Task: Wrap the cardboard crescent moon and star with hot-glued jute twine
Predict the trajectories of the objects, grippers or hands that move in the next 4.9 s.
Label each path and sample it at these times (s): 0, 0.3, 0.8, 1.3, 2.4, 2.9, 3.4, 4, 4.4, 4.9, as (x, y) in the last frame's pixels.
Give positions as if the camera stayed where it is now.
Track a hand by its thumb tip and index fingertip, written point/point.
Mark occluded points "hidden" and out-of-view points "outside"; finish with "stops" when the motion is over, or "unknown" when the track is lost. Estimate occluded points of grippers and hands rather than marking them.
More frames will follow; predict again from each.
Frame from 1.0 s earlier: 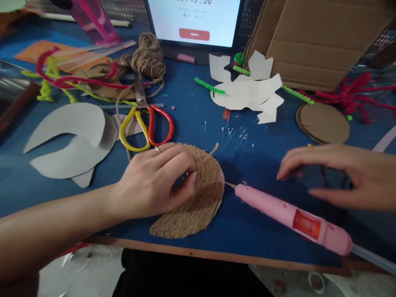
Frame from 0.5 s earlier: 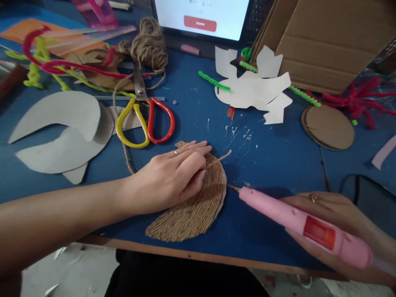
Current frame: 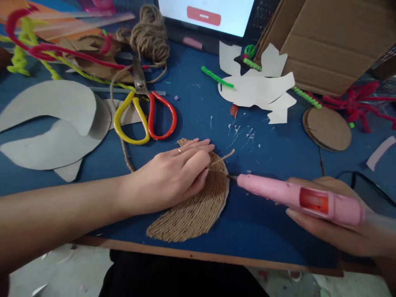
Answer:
pink hot glue gun: (301, 198) (298, 190) hidden hidden hidden hidden hidden (323, 150) stops
twine-covered cardboard crescent moon: (201, 198) (201, 198) (200, 197) (201, 198) (200, 199) (199, 199) (200, 199) (209, 190) (209, 190) (209, 186)
jute twine strand: (214, 163) (213, 163) (214, 163) (214, 164) (214, 164) (218, 161) (220, 162) (224, 219) (228, 206) (228, 204)
left hand: (206, 168)/(205, 171) (205, 169)/(205, 171) (205, 169)/(205, 172) (204, 169)/(206, 171) (205, 168)/(207, 171) (204, 168)/(207, 172) (208, 169)/(208, 170) (210, 221)/(203, 225) (220, 222)/(208, 234) (213, 223)/(207, 232)

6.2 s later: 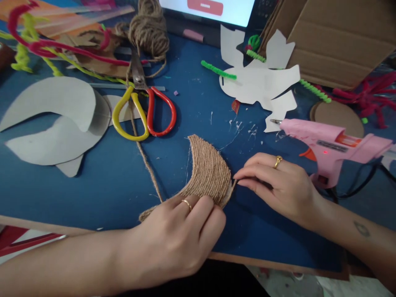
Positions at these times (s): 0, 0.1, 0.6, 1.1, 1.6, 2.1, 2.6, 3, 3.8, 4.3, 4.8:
twine-covered cardboard crescent moon: (206, 181) (206, 182) (206, 182) (204, 182) (204, 185) (205, 185) (204, 185) (204, 185) (204, 185) (203, 184) (198, 183)
jute twine strand: (229, 196) (229, 197) (228, 196) (227, 194) (228, 190) (228, 190) (228, 190) (161, 191) (161, 191) (159, 187) (152, 180)
left hand: (208, 218)/(207, 225) (209, 219)/(208, 225) (209, 220)/(209, 224) (210, 219)/(212, 218) (211, 226)/(227, 200) (210, 226)/(227, 200) (211, 225)/(228, 200) (209, 215)/(231, 190) (211, 214)/(231, 188) (205, 216)/(230, 190) (196, 220)/(219, 201)
right hand: (242, 176)/(236, 180) (243, 176)/(237, 181) (236, 173)/(234, 178) (235, 172)/(225, 169) (233, 175)/(223, 167) (234, 181)/(224, 168) (232, 181)/(224, 168) (232, 180)/(224, 167) (234, 168)/(231, 165) (234, 175)/(227, 164) (236, 172)/(226, 167)

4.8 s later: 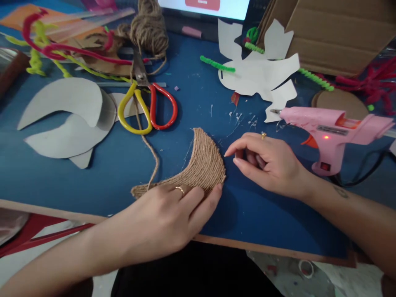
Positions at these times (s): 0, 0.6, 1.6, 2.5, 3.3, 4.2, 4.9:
twine-covered cardboard crescent moon: (199, 172) (189, 173) (185, 179) stops
jute twine strand: (155, 169) (152, 155) (145, 167) (147, 165) stops
left hand: (198, 207)/(221, 188) (175, 201)/(205, 192) (166, 209)/(170, 218) (165, 205)/(170, 214) (165, 206)/(170, 216) (164, 205)/(166, 218) (165, 206)/(166, 217)
right hand: (236, 161)/(226, 156) (218, 188)/(212, 176) (209, 192)/(214, 177) (210, 187)/(214, 178) (213, 183)/(214, 177) (210, 188)/(214, 176) (212, 191)/(215, 176)

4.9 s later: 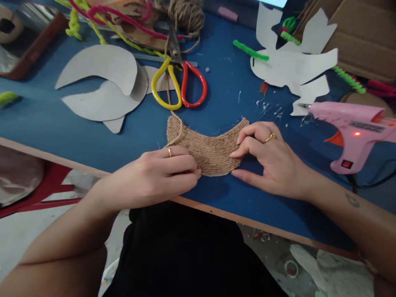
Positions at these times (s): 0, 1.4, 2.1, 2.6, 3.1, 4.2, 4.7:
jute twine strand: (179, 136) (177, 137) (169, 143) (170, 142) (172, 141) (180, 137) (181, 135)
left hand: (190, 177)/(190, 185) (189, 177)/(190, 186) (193, 191)/(194, 183) (213, 197)/(222, 175) (210, 193)/(220, 172) (215, 195)/(231, 170) (198, 182)/(214, 173)
right hand: (234, 170)/(236, 158) (229, 168)/(236, 157) (230, 167)/(236, 158) (229, 168)/(236, 157) (230, 168)/(236, 157) (241, 156)/(237, 156) (245, 159)/(235, 153)

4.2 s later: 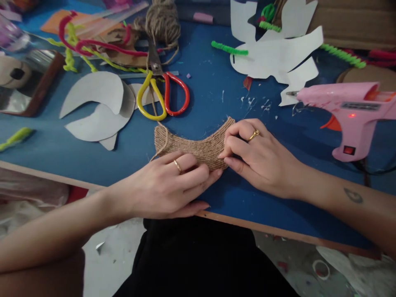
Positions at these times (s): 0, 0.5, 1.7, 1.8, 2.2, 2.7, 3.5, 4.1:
pink hot glue gun: (357, 111) (357, 111) (357, 111) (357, 111) (357, 111) (356, 112) hidden (245, 225)
twine-covered cardboard crescent moon: (199, 155) (199, 159) (195, 163) (193, 164) (193, 169) (197, 167) (206, 162) (200, 162)
jute twine strand: (163, 147) (163, 145) (158, 145) (157, 145) (170, 175) (170, 165) (195, 156) (194, 157)
left hand: (206, 200)/(220, 172) (187, 189)/(200, 178) (159, 179)/(179, 171) (156, 177)/(173, 171) (165, 173)/(171, 177) (167, 165)/(166, 169) (189, 150)/(186, 158) (190, 148)/(185, 158)
right hand: (227, 157)/(225, 157) (231, 160)/(221, 155) (230, 181)/(208, 179) (230, 182)/(207, 181) (253, 198)/(235, 188) (327, 147)/(359, 133) (347, 213)/(348, 207) (256, 219)/(243, 208)

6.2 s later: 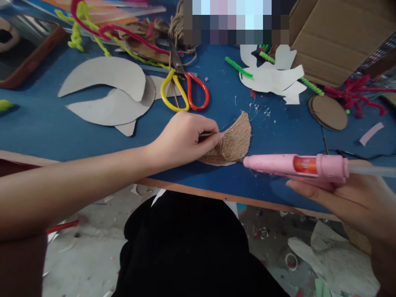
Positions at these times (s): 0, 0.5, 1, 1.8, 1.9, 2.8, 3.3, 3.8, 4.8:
pink hot glue gun: hidden hidden (333, 157) (323, 121) stops
twine-covered cardboard crescent moon: (229, 146) (230, 146) (229, 147) (227, 143) (227, 143) (216, 143) (214, 144) stops
jute twine strand: (222, 142) (222, 142) (221, 142) (218, 151) (217, 154) (204, 163) (204, 162) (192, 126) (196, 161)
left hand: (220, 134)/(213, 145) (220, 134)/(213, 145) (220, 135)/(214, 145) (215, 153)/(218, 156) (212, 158)/(217, 160) (196, 165)/(187, 174) (193, 162)/(184, 170) (206, 158)/(190, 164) (194, 157)/(192, 169)

